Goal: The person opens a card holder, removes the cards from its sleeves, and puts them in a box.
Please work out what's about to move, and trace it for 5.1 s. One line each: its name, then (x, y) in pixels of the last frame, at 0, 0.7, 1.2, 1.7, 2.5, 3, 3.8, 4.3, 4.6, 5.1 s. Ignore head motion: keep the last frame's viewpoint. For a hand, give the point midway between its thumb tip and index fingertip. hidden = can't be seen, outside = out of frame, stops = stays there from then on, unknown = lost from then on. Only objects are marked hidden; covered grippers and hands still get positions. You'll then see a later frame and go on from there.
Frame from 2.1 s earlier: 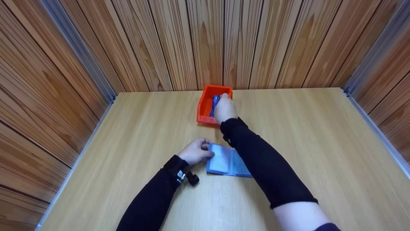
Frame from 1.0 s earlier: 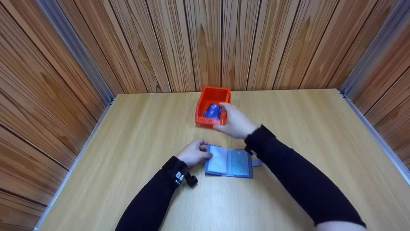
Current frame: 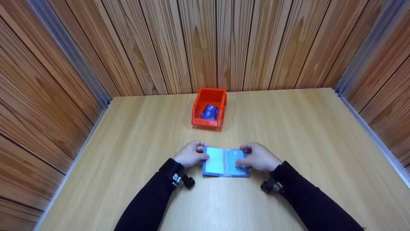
teal card with magnetic stripe: (236, 162) (236, 162) (235, 161) (234, 160) (229, 159) (217, 160) (217, 161) (217, 160) (218, 160) (224, 160)
right hand: (241, 155) (243, 155) (243, 152) (241, 151) (233, 147) (219, 176) (229, 151) (226, 152) (226, 154) (232, 153)

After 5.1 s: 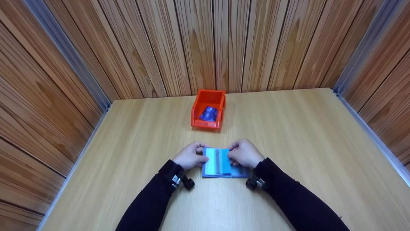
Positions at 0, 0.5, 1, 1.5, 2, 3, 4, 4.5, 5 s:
teal card with magnetic stripe: (223, 161) (236, 154) (232, 145) (218, 111) (211, 106) (211, 115) stops
right hand: (231, 154) (242, 143) (241, 137) (227, 107) (217, 102) (217, 103) (233, 135) (241, 152) (242, 152)

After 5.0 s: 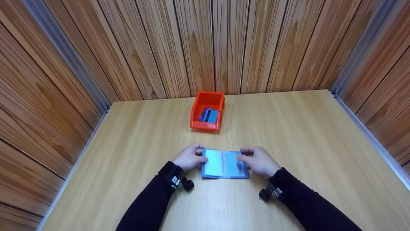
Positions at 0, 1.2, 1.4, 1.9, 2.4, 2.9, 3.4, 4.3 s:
teal card with magnetic stripe: (235, 164) (234, 163) (233, 163) (233, 163) (233, 163) (232, 162) (216, 162) (216, 164)
right hand: (241, 153) (242, 153) (241, 154) (241, 153) (239, 152) (238, 151) (221, 174) (227, 154)

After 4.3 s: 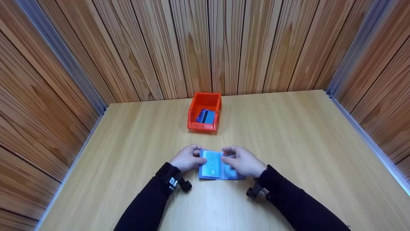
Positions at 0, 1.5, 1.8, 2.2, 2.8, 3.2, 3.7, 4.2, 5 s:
teal card with magnetic stripe: (213, 164) (213, 164) (214, 164) (214, 164) (224, 162) (231, 155) (232, 145) (221, 111) (210, 107)
right hand: (224, 155) (223, 157) (223, 159) (223, 159) (231, 154) (237, 145) (240, 137) (231, 107) (215, 104)

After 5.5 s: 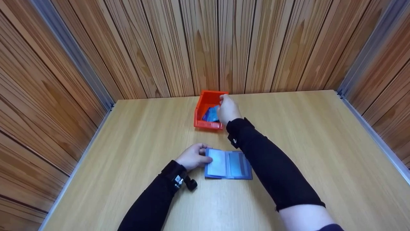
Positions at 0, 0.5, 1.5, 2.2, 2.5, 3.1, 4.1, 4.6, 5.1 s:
right hand: (222, 103) (222, 102) (242, 148) (241, 150) (237, 154) (244, 150) (245, 149) (244, 146) (232, 154)

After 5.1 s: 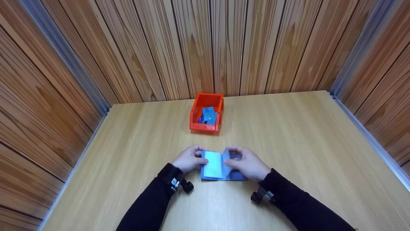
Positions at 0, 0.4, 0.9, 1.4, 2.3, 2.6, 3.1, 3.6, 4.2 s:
teal card with magnetic stripe: (227, 163) (216, 165) (216, 165) (216, 166) (216, 165) (220, 165) (232, 162) (236, 152) (222, 110)
right hand: (228, 155) (217, 178) (222, 162) (228, 153) (225, 160) (228, 159) (237, 154) (243, 143) (230, 103)

